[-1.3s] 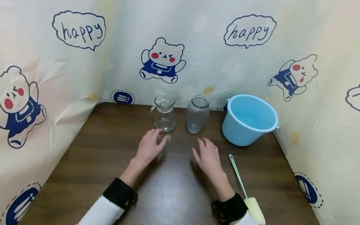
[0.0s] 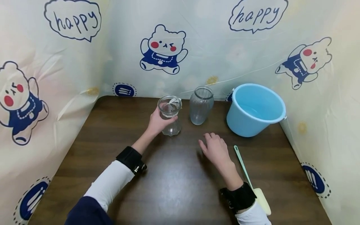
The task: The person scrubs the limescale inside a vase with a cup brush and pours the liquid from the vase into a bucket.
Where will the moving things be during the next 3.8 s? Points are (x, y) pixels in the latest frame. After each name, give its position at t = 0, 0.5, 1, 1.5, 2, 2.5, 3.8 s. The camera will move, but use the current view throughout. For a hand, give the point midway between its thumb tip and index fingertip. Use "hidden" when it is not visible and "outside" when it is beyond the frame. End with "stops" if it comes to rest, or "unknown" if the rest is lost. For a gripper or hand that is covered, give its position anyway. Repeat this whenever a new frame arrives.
clear flared glass vase with ribbon: (170, 117) (179, 138) (184, 143) stops
left hand: (166, 110) (176, 132) (182, 138) (183, 140) (183, 140) (182, 139) (154, 133)
right hand: (197, 139) (197, 141) (197, 142) (196, 143) (197, 142) (203, 139) (231, 153)

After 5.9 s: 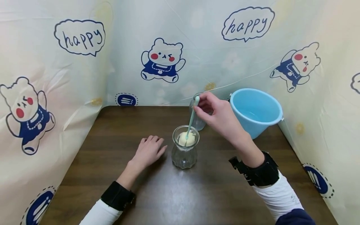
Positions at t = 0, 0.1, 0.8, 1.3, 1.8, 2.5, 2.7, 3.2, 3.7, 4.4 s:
sponge cup brush with green handle: (191, 122) (191, 125) (191, 141) (191, 141) (181, 144) (181, 144) (181, 144) (180, 144) (183, 138) (185, 138)
left hand: (159, 145) (159, 145) (159, 146) (158, 145) (159, 143) (171, 144) (177, 143) (184, 143) stops
right hand: (190, 107) (189, 109) (191, 125) (197, 130) (209, 132) (199, 128) (188, 127) (165, 134) (174, 126) (177, 126)

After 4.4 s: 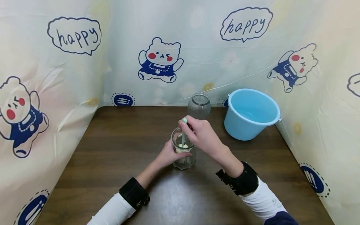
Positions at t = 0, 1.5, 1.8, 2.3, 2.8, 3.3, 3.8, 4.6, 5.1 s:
sponge cup brush with green handle: (183, 140) (182, 135) (182, 134) (179, 146) (182, 134) (179, 148) (187, 135) (187, 134) (187, 139)
right hand: (175, 127) (175, 122) (175, 122) (169, 134) (175, 122) (171, 134) (179, 124) (183, 120) (180, 128)

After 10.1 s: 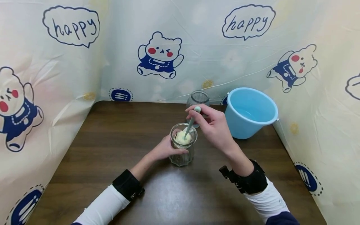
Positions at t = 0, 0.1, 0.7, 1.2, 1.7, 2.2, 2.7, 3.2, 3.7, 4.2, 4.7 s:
sponge cup brush with green handle: (188, 129) (188, 130) (186, 141) (187, 134) (186, 139) (186, 132) (183, 135) (186, 128) (181, 136) (186, 131) (180, 139)
right hand: (183, 114) (182, 116) (176, 126) (178, 123) (178, 126) (179, 120) (176, 122) (182, 114) (173, 122) (181, 116) (173, 124)

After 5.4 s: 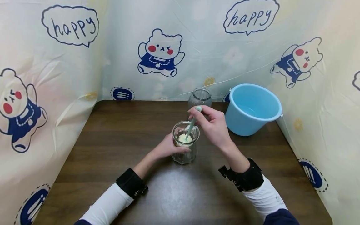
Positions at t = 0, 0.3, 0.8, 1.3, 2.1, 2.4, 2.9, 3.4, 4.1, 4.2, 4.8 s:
sponge cup brush with green handle: (190, 129) (187, 138) (190, 131) (189, 135) (190, 131) (189, 132) (189, 134) (188, 129) (186, 133) (187, 130) (182, 139)
right hand: (185, 113) (180, 124) (181, 117) (177, 124) (179, 119) (180, 121) (182, 122) (185, 117) (180, 120) (182, 117) (175, 126)

